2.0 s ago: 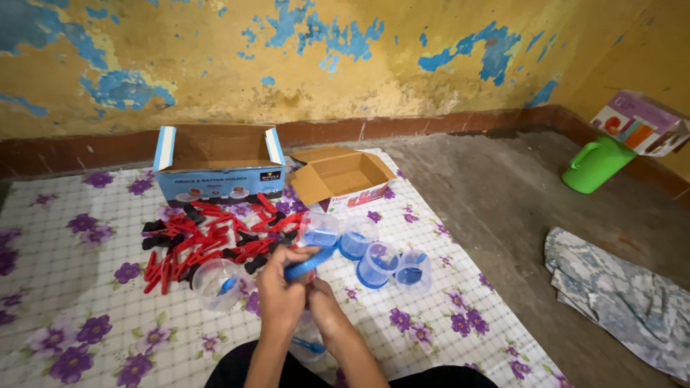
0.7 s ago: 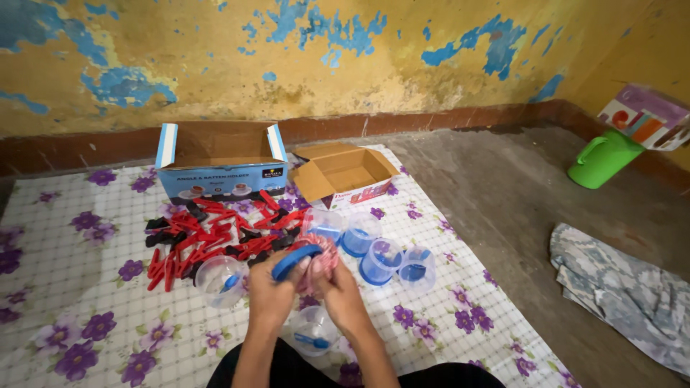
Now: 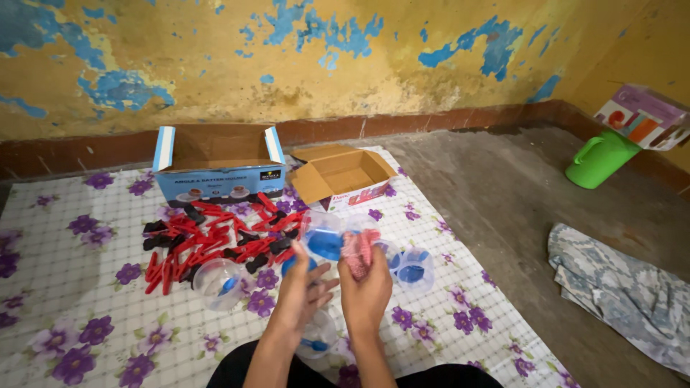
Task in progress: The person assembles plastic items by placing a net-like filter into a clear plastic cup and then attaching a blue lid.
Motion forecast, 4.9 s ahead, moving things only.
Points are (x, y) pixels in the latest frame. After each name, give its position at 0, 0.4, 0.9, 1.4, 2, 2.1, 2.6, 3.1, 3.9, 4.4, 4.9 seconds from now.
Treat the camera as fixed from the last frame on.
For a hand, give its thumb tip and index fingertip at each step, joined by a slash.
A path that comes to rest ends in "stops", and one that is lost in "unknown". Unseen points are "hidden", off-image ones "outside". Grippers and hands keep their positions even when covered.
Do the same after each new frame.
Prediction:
blue round plastic lid: (295, 264) (291, 261) (307, 269) (323, 278) (315, 270) (315, 270) (300, 265) (298, 264) (229, 250) (218, 268) (218, 276)
red and white net-like cloth: (359, 250) (295, 285) (298, 271) (344, 272) (344, 262) (339, 262) (307, 280) (332, 271) (318, 286) (365, 266) (340, 284)
left hand: (302, 248)/(316, 259) (265, 249)/(290, 249) (278, 250)/(307, 252) (312, 259)/(332, 258) (296, 254)/(322, 245) (294, 254)/(320, 246) (285, 255)/(312, 258) (272, 247)/(304, 240) (243, 244)/(207, 227) (250, 273)/(202, 266) (246, 287)/(193, 270)
right hand: (344, 260)/(361, 251) (295, 308)/(299, 285) (298, 289)/(294, 265) (351, 255)/(348, 251) (340, 267)/(347, 246) (334, 268)/(342, 249) (307, 279)/(300, 260) (321, 269)/(323, 255) (311, 286)/(305, 281) (357, 268)/(363, 257) (347, 271)/(349, 261)

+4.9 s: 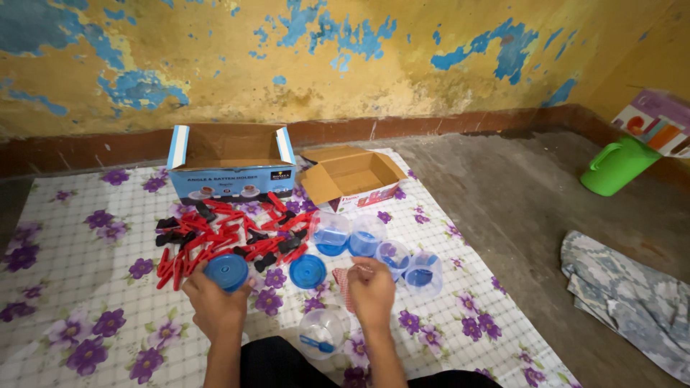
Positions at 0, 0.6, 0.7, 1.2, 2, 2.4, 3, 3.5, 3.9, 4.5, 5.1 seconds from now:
blue round plastic lid: (226, 272) (289, 255) (314, 259) (326, 260) (325, 256) (309, 275) (316, 269) (310, 276) (301, 289) (320, 269) (319, 276)
red and white net-like cloth: (346, 283) (377, 279) stops
clear plastic cup: (227, 283) (283, 267) (288, 267) (314, 269) (304, 262) (289, 275) (296, 267) (289, 274) (280, 286) (302, 268) (316, 292)
left hand: (253, 283)/(202, 265) (290, 269)/(276, 233) (302, 273)/(309, 234) (332, 287)/(300, 230) (295, 254)/(285, 255) (276, 253)/(283, 283) (286, 245)/(297, 260) (276, 249)/(289, 278) (275, 254)/(284, 285) (283, 245)/(300, 259) (311, 264)/(305, 273)
right hand: (354, 271)/(356, 261) (287, 274)/(298, 240) (303, 263)/(323, 231) (308, 274)/(328, 242) (334, 249)/(332, 239) (303, 307)/(310, 251) (309, 274)/(323, 252) (302, 301)/(317, 253) (299, 320)/(304, 256) (324, 265)/(334, 233) (336, 264)/(331, 263)

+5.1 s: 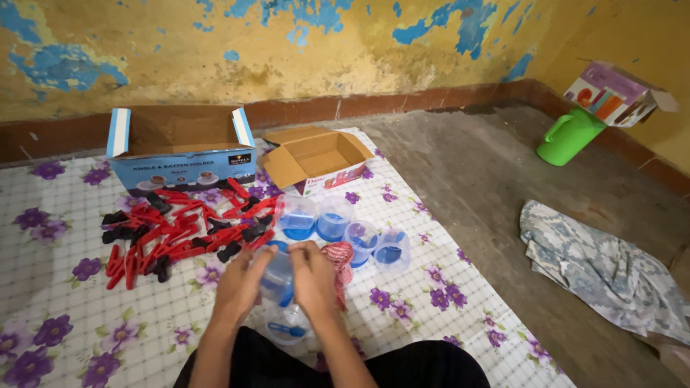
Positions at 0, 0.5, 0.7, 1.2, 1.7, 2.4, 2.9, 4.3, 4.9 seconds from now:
blue round plastic lid: (280, 261) (271, 259) (289, 262) (275, 256) (298, 262) (296, 246) (283, 246) hidden (294, 244)
clear plastic cup: (276, 278) (248, 268) (272, 265) (252, 262) (273, 258) (279, 253) (278, 260) (267, 268) (275, 253)
left hand: (270, 249)/(266, 259) (241, 236)/(261, 268) (261, 241)/(263, 254) (239, 237)/(269, 261) (277, 244)/(254, 241) (271, 234)/(254, 235) (264, 240)/(252, 244) (258, 236)/(277, 268) (256, 229)/(286, 247)
right hand: (296, 247)/(292, 247) (258, 271)/(271, 231) (292, 243)/(296, 242) (268, 262)/(272, 226) (309, 232)/(292, 234) (314, 234)/(299, 232) (294, 249)/(292, 231) (279, 255)/(272, 241) (288, 248)/(291, 224)

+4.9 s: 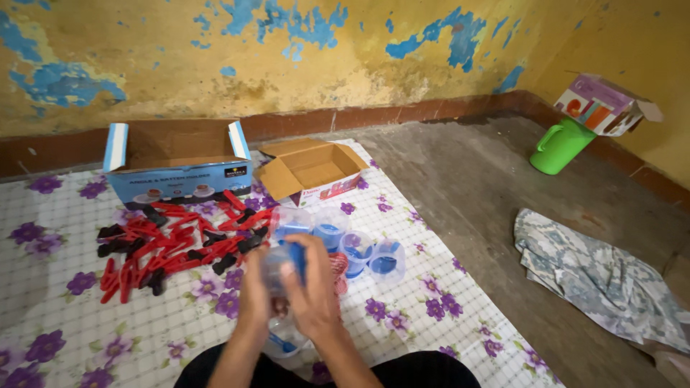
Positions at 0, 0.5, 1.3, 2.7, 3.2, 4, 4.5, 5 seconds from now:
blue round plastic lid: (294, 262) (295, 261) (312, 252) (121, 73) hidden hidden hidden (144, 160)
clear plastic cup: (276, 271) (276, 274) (295, 264) (134, 93) hidden hidden hidden hidden
left hand: (257, 246)/(287, 264) (255, 250)/(275, 268) (301, 292)/(287, 233) (133, 116)/(100, 68) (73, 78)/(53, 35) (71, 92)/(52, 81) (133, 103)/(92, 126) (197, 123)/(166, 117)
right hand: (288, 267)/(291, 242) (298, 258)/(292, 239) (297, 250)/(327, 238) (315, 277)/(315, 267) (300, 260)/(299, 246) (287, 278)/(286, 265) (295, 286)/(294, 276) (291, 246)/(290, 238)

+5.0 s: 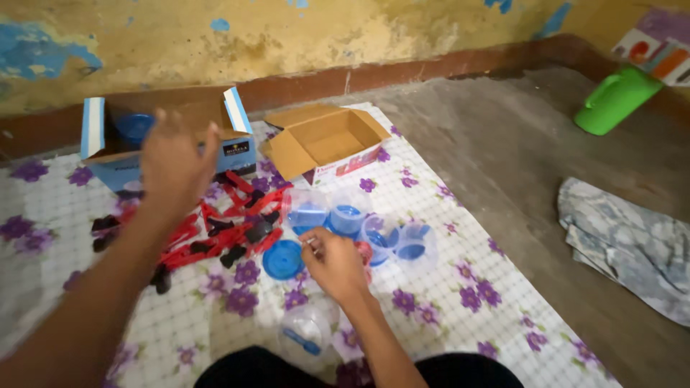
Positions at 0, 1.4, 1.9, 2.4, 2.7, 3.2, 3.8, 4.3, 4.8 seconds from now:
red and white net-like cloth: (363, 255) (363, 255) (363, 255) (363, 255) (363, 255) (363, 255) (363, 255) (314, 280) (313, 257)
clear plastic cup: (306, 329) (308, 315) (295, 260) (308, 266) (302, 277) (285, 267) (227, 273) (251, 264) (279, 270)
small blue plastic spoon: (303, 342) (302, 329) (297, 264) hidden hidden hidden (300, 251) hidden hidden
left hand: (214, 127)/(183, 121) (298, 288)/(289, 301) (270, 253)/(299, 266) (286, 261)/(309, 262) (303, 264)/(315, 268) (280, 258)/(296, 260) (192, 269)/(229, 257) (218, 255)/(256, 251) (252, 253)/(280, 261)
right hand: (304, 247)/(303, 239) (324, 308)/(324, 316) (312, 277)/(329, 253) (310, 279)/(311, 271) (300, 290)/(298, 282) (282, 280)/(283, 272) (298, 271)/(307, 251) (322, 317)/(333, 279) (332, 261)/(333, 252)

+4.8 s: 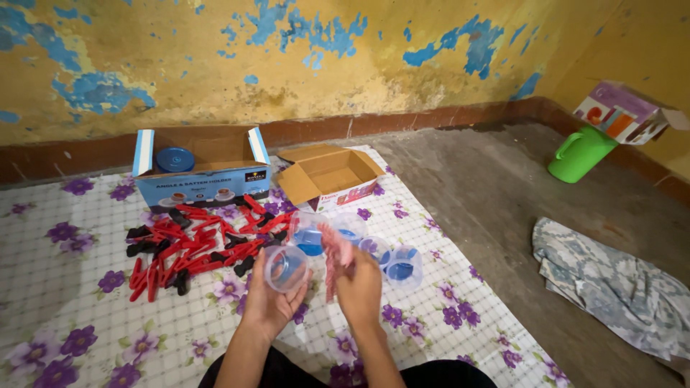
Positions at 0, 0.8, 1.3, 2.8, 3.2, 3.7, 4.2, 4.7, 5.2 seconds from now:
red and white net-like cloth: (335, 254) (325, 261) (318, 266) (312, 271) (304, 283) (291, 278) (307, 266) (300, 248) (289, 250)
clear plastic cup: (286, 268) (295, 270) (298, 258) (307, 265) (302, 270) (294, 269) (314, 260) (300, 249) (297, 252)
left hand: (259, 251)/(286, 259) (292, 259)/(292, 272) (286, 255)/(300, 245) (291, 262)/(298, 239) (291, 258)/(301, 270) (277, 255)/(290, 245) (310, 251)/(320, 254) (294, 236)/(299, 223) (279, 234)/(304, 238)
right hand: (339, 260)/(340, 251) (297, 297)/(295, 291) (327, 257)/(299, 250) (310, 265)/(301, 258) (310, 279)/(305, 266) (312, 263)/(297, 252) (325, 281)/(319, 272) (317, 240)/(302, 236) (299, 262)/(295, 258)

